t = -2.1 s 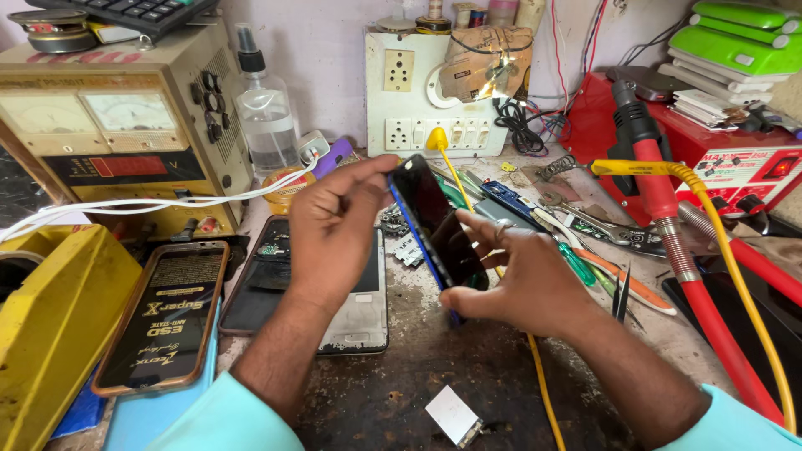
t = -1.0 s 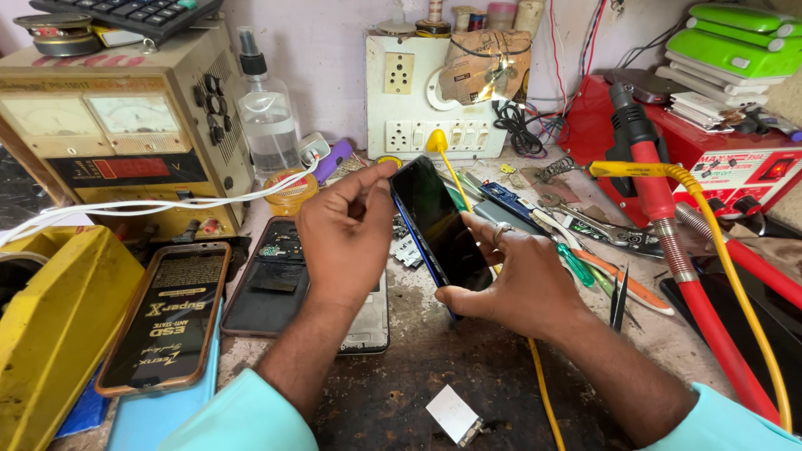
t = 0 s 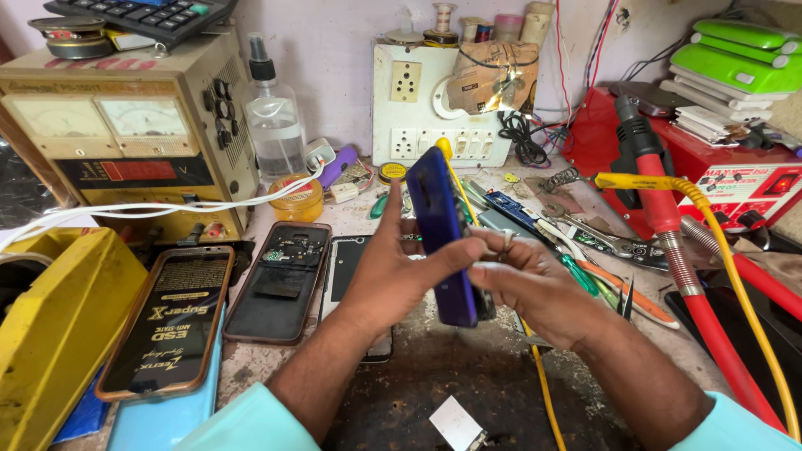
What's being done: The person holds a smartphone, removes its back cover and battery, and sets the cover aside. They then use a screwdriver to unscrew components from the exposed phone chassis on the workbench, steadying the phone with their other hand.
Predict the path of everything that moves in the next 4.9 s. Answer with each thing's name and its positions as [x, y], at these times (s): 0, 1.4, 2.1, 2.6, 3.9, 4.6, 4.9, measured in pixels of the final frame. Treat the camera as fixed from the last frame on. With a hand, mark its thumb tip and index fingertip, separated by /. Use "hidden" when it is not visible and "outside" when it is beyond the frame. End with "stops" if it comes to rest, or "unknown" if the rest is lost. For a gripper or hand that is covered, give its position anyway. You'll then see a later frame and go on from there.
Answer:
black smartphone body: [459, 238] [453, 247] [474, 255] [496, 262] [488, 261] [476, 257] [475, 258]
dark blue phone back cover: [440, 236] [465, 241] [503, 261] [524, 271] [518, 267] [505, 257] [501, 245]
left hand: [467, 249]/[391, 189] [472, 266]/[432, 187] [500, 314]/[446, 179] [512, 333]/[454, 201] [513, 330]/[472, 172] [511, 317]/[438, 175] [508, 318]/[444, 175]
right hand: [471, 267]/[452, 236] [480, 298]/[461, 243] [515, 224]/[512, 171] [549, 218]/[542, 196] [603, 310]/[628, 282] [518, 253]/[515, 224] [509, 256]/[507, 224]

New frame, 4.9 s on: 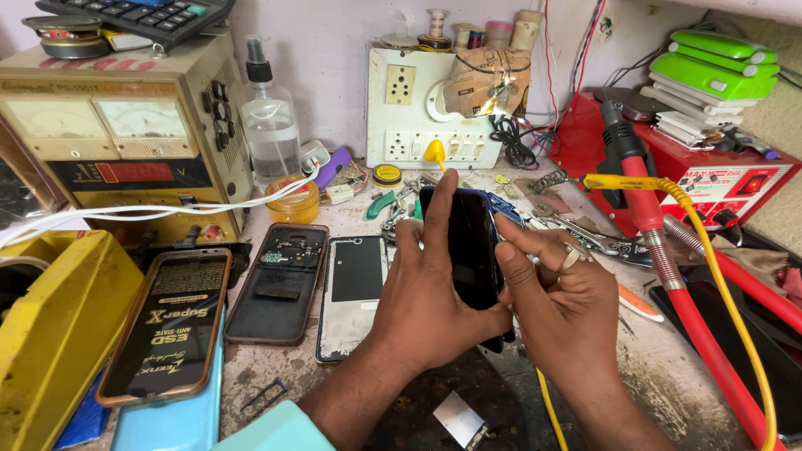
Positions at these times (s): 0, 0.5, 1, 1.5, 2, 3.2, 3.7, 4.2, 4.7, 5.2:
black smartphone body: [470, 257] [470, 257] [480, 259] [491, 257] [501, 262] [513, 263] [511, 260] [510, 257] [499, 256] [474, 246]
dark blue phone back cover: [495, 244] [495, 226] [511, 234] [523, 241] [536, 247] [552, 241] [552, 237] [553, 241] [537, 240] [509, 220]
black tweezers: hidden hidden hidden [583, 345] [606, 337] [614, 317] hidden hidden hidden hidden
left hand: [502, 315]/[439, 176] [516, 317]/[438, 179] [510, 320]/[456, 181] [516, 323]/[456, 180] [515, 329]/[454, 192] [515, 330]/[482, 203] [505, 324]/[487, 206] [498, 318]/[490, 207] [486, 311]/[472, 200] [482, 297]/[438, 184]
right hand: [503, 255]/[500, 224] [502, 249]/[492, 213] [522, 245]/[506, 209] [542, 243]/[525, 219] [566, 263]/[540, 228] [574, 253]/[552, 238] [569, 259]/[553, 240] [568, 265]/[553, 242] [557, 272]/[541, 243] [571, 273]/[556, 237]

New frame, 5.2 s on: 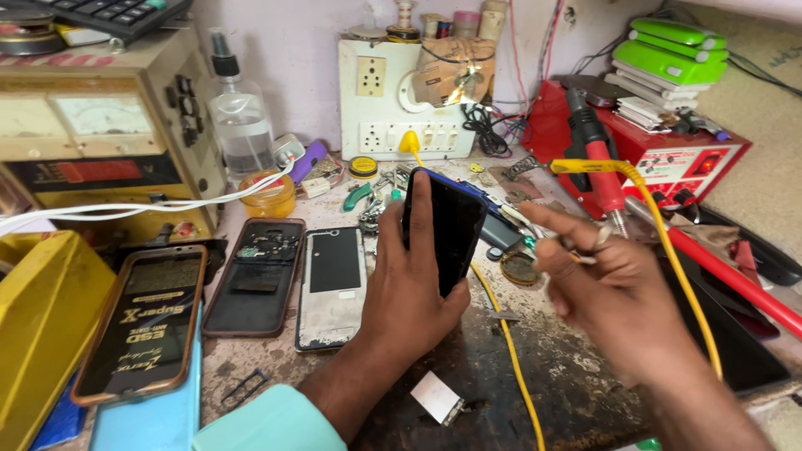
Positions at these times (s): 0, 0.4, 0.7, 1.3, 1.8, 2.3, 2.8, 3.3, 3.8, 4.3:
black smartphone body: [450, 233] [469, 234] [454, 232] [465, 228] [470, 227] [449, 225] [423, 239] [399, 225] [392, 221] [425, 249]
dark blue phone back cover: [482, 207] [502, 212] [474, 198] [497, 204] [503, 200] [488, 199] [454, 242] [427, 226] [421, 221] [450, 249]
black tweezers: hidden hidden hidden [532, 207] [557, 221] [557, 228] [569, 247] [584, 272] stops
left hand: [460, 283]/[412, 174] [473, 289]/[420, 176] [485, 276]/[406, 177] [488, 280]/[423, 176] [485, 277]/[422, 178] [481, 263]/[405, 172] [461, 242]/[405, 188] [432, 217]/[389, 179] [415, 203]/[386, 180] [448, 236]/[430, 209]
right hand: [543, 255]/[528, 222] [528, 223]/[508, 201] [492, 209]/[472, 196] [521, 216]/[511, 188] [521, 231]/[510, 205] [565, 243]/[558, 216] [532, 261]/[533, 244] [508, 313]/[506, 306] [446, 395]/[428, 355] [452, 273]/[440, 223]

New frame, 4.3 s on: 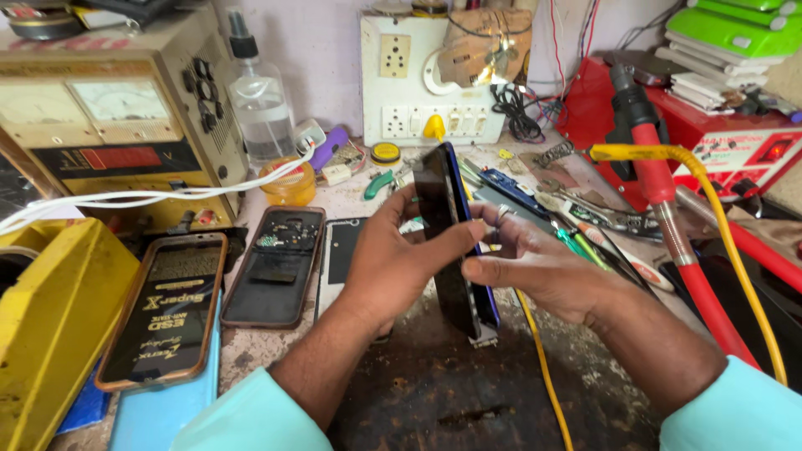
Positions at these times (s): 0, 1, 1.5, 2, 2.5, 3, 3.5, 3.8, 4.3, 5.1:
black smartphone body: [449, 241] [417, 242] [386, 211] [375, 206] [390, 207] [392, 206] [478, 272] [515, 282] [592, 271] [551, 229]
dark blue phone back cover: [475, 241] [474, 223] [476, 233] [477, 215] [480, 207] [492, 197] [450, 173] [440, 187] [255, 274] [318, 269]
left hand: [473, 228]/[455, 198] [411, 214]/[430, 196] [366, 172]/[405, 165] [353, 172]/[361, 165] [380, 180]/[386, 163] [382, 179]/[386, 164] [464, 221]/[470, 213] [497, 221]/[507, 208] [565, 210]/[568, 197] [512, 168]/[513, 163]
right hand: [477, 266]/[466, 212] [496, 261]/[463, 210] [483, 243]/[471, 226] [493, 247]/[487, 206] [492, 246]/[492, 209] [491, 250]/[498, 195] [501, 227]/[488, 218] [487, 242]/[476, 227] [296, 308]/[279, 264] [204, 397]/[187, 303]

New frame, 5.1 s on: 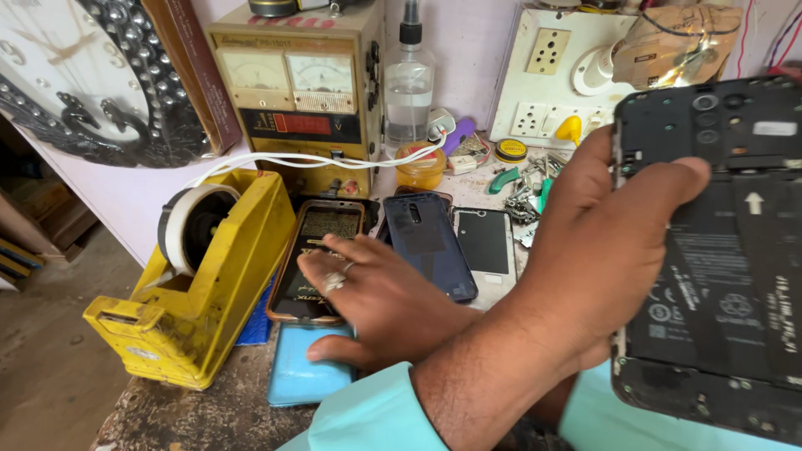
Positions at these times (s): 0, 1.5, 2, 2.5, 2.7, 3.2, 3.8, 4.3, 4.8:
black smartphone body: [721, 257] [574, 230] [599, 210] [598, 206] [596, 206] [600, 203] [600, 203] [597, 206] [592, 205]
dark blue phone back cover: [429, 246] [429, 246] [397, 237] [314, 241] [305, 265] [323, 251] [315, 247] [315, 247] [319, 240]
left hand: [683, 183]/[680, 177] [440, 206]/[384, 180] [358, 227]/[355, 202] [261, 240]/[275, 229] [252, 259]/[268, 249] [302, 237]/[295, 237] [348, 362]/[364, 346] [304, 280]/[293, 281] [344, 293]/[313, 250]
right hand: [316, 348]/[313, 261] [599, 242]/[575, 232] [619, 221]/[599, 214] [619, 222]/[598, 213] [618, 221]/[598, 213] [619, 219]/[600, 213] [617, 217]/[603, 210] [612, 217]/[599, 210] [607, 220]/[594, 211]

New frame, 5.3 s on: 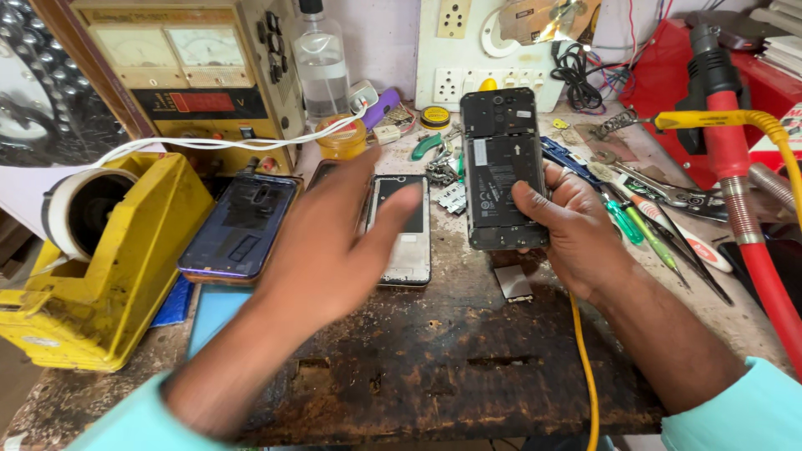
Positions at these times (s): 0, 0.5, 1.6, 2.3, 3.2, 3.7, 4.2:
black smartphone body: [504, 169] [435, 191] [473, 319] [495, 286] [506, 332] [470, 315] [470, 315]
green precision screwdriver: [652, 239] [652, 239] [643, 229] [603, 206] [580, 176] [550, 197] [553, 207]
left hand: [403, 203]/[365, 156] [412, 148]/[428, 159] [481, 276]/[473, 257] [514, 339]/[474, 237] [497, 383]/[489, 300] [462, 309]/[456, 208] [381, 285]/[381, 270]
right hand: [517, 186]/[506, 170] [522, 257]/[530, 237] [657, 260]/[661, 244] [617, 248]/[608, 177] [584, 184]/[606, 118] [554, 213]/[588, 154] [551, 218]/[577, 165]

